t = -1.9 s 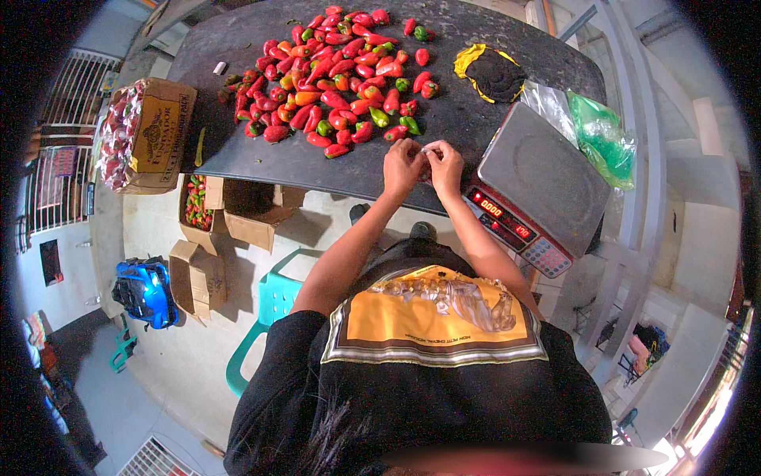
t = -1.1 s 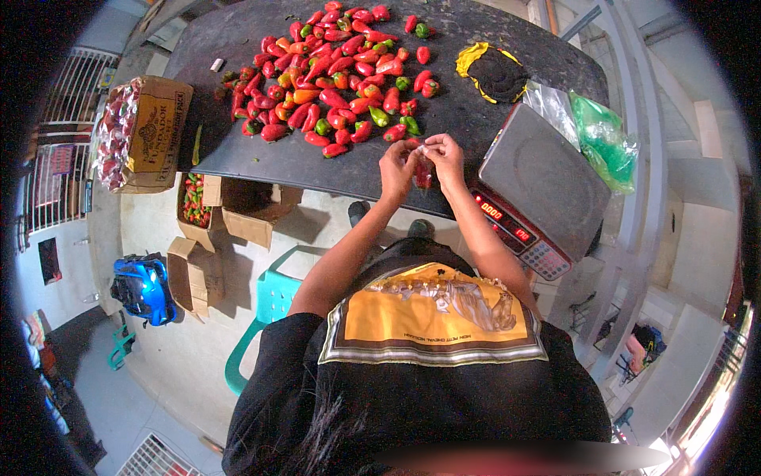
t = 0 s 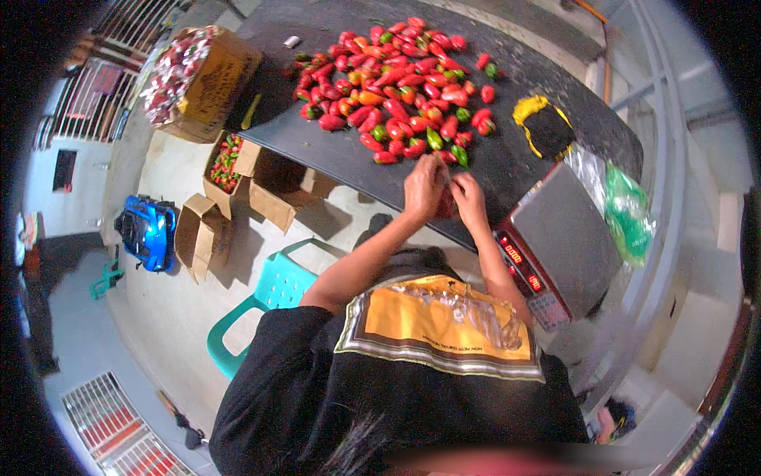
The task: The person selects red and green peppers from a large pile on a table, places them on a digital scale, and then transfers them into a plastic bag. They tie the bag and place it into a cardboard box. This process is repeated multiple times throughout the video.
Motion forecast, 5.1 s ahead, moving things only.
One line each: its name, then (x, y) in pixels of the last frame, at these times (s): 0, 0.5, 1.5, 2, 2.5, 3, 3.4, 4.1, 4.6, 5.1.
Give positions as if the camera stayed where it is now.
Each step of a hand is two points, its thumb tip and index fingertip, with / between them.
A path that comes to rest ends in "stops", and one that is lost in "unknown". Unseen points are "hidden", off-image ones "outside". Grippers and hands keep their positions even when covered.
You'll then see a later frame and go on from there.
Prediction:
small clear bag of red peppers: (445, 200) (390, 157) (254, 109) (166, 118) (157, 104) (166, 101) (166, 101) hidden hidden hidden
long red pepper: hidden hidden hidden hidden hidden hidden hidden (533, 198) (529, 172) (523, 147)
left hand: (441, 173)/(439, 167) (389, 139)/(383, 134) (252, 107)/(262, 101) (164, 98)/(165, 104) (168, 92)/(161, 94) (288, 105)/(289, 99) (324, 111)/(325, 106) (363, 85)/(365, 71) (359, 113)/(355, 100) (364, 174)/(365, 169)
right hand: (453, 183)/(453, 181) (402, 143)/(399, 137) (255, 104)/(254, 98) (322, 110)/(320, 103) (351, 127)/(350, 124) (339, 96)/(335, 83) (340, 131)/(341, 121) (525, 193)/(535, 199) (449, 122)/(455, 121) (513, 156)/(529, 136)

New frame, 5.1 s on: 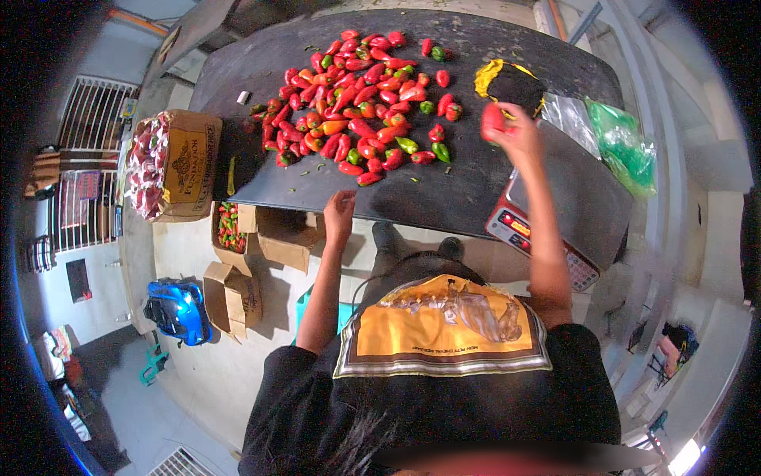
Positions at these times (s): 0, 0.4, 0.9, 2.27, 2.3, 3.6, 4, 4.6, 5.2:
long red pepper: (491, 121) (572, 191) stops
tapered orange-red pepper: hidden hidden hidden hidden hidden (401, 148) (393, 136) (526, 156) (586, 176)
small dark red pepper: hidden hidden hidden hidden hidden hidden hidden (532, 171) (598, 171)
light green pepper: (407, 145) (407, 145) hidden (352, 152) (349, 151) hidden hidden (371, 153) (408, 178)
dark green pepper: (441, 152) (441, 152) (441, 152) (458, 143) stops
left hand: (354, 199)/(353, 194) (425, 181)/(428, 171) (410, 148)/(416, 140) (358, 158)/(351, 135) (356, 158)/(349, 135) (353, 103)/(351, 87) (347, 124)/(342, 107) (375, 135)/(378, 142) (411, 172)/(414, 160)
right hand: (486, 133)/(494, 107) (566, 192)/(578, 180) (583, 192)/(601, 184) (450, 162)/(452, 145) (450, 162)/(451, 145) (404, 155)/(403, 143) (401, 144)/(401, 130) (516, 158)/(535, 152) (587, 167)/(592, 157)

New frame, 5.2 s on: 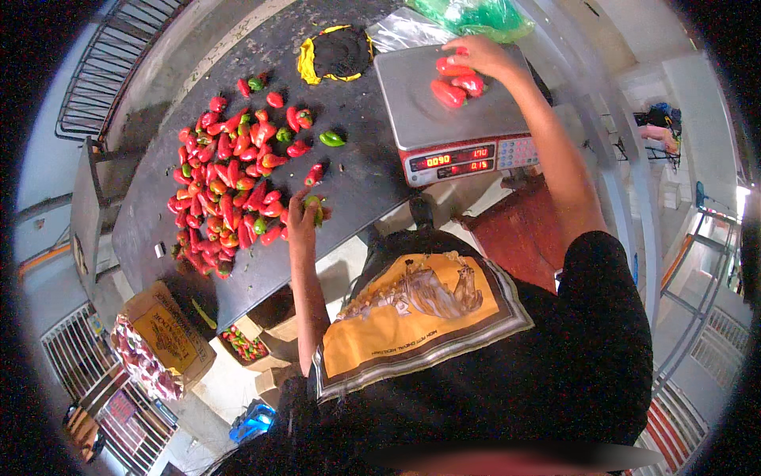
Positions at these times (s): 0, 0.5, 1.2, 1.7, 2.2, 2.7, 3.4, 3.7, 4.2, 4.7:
small dark red pepper: (461, 52) (529, 110) (521, 133) (331, 186) hidden hidden hidden hidden hidden hidden
light green pepper: (314, 208) (360, 160) (369, 115) (312, 152) (268, 185) (264, 196) stops
empty clear plastic bag: hidden hidden hidden hidden hidden (401, 30) (409, 32) (415, 34) (410, 70) (256, 199)
left hand: (312, 202)/(307, 189) (366, 147)/(358, 138) (366, 102)/(370, 96) (316, 177)/(325, 170) (259, 194)/(243, 189) (255, 214)/(252, 209) (276, 163)/(273, 158) (405, 38)/outside (375, 107)/(325, 86) (268, 254)/(260, 243)
right hand: (448, 58)/(445, 46) (520, 104)/(518, 96) (516, 141)/(511, 123) (353, 199)/(328, 163) (334, 153)/(324, 138) (412, 17)/(422, 18) (418, 5)/(420, 2) (395, 16)/(385, 15) (364, 17)/(353, 21) (218, 162)/(229, 157)

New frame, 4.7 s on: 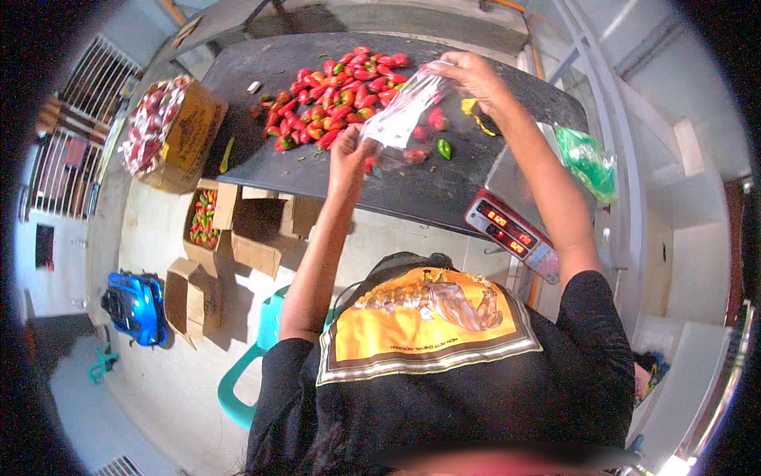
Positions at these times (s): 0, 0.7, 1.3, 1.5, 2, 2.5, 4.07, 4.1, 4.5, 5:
empty clear plastic bag: (404, 109) (326, 142) (353, 185) (350, 207) (358, 208) (333, 211) (373, 219) (376, 220) (395, 217) (396, 213)
left hand: (373, 139)/(376, 129) (288, 179)/(300, 174) (316, 214)/(318, 214) (332, 209)/(340, 211) (334, 219)/(335, 224) (320, 206)/(318, 204) (361, 193)/(365, 199) (365, 196)/(368, 201) (385, 210)/(387, 204) (389, 207)/(390, 202)
right hand: (429, 66)/(428, 74) (363, 120)/(361, 126) (372, 156)/(374, 162) (347, 209)/(355, 208) (383, 186)/(387, 190) (346, 206)/(350, 204) (527, 187)/(540, 178) (536, 188)/(552, 177) (550, 197)/(560, 187) (550, 188)/(562, 180)

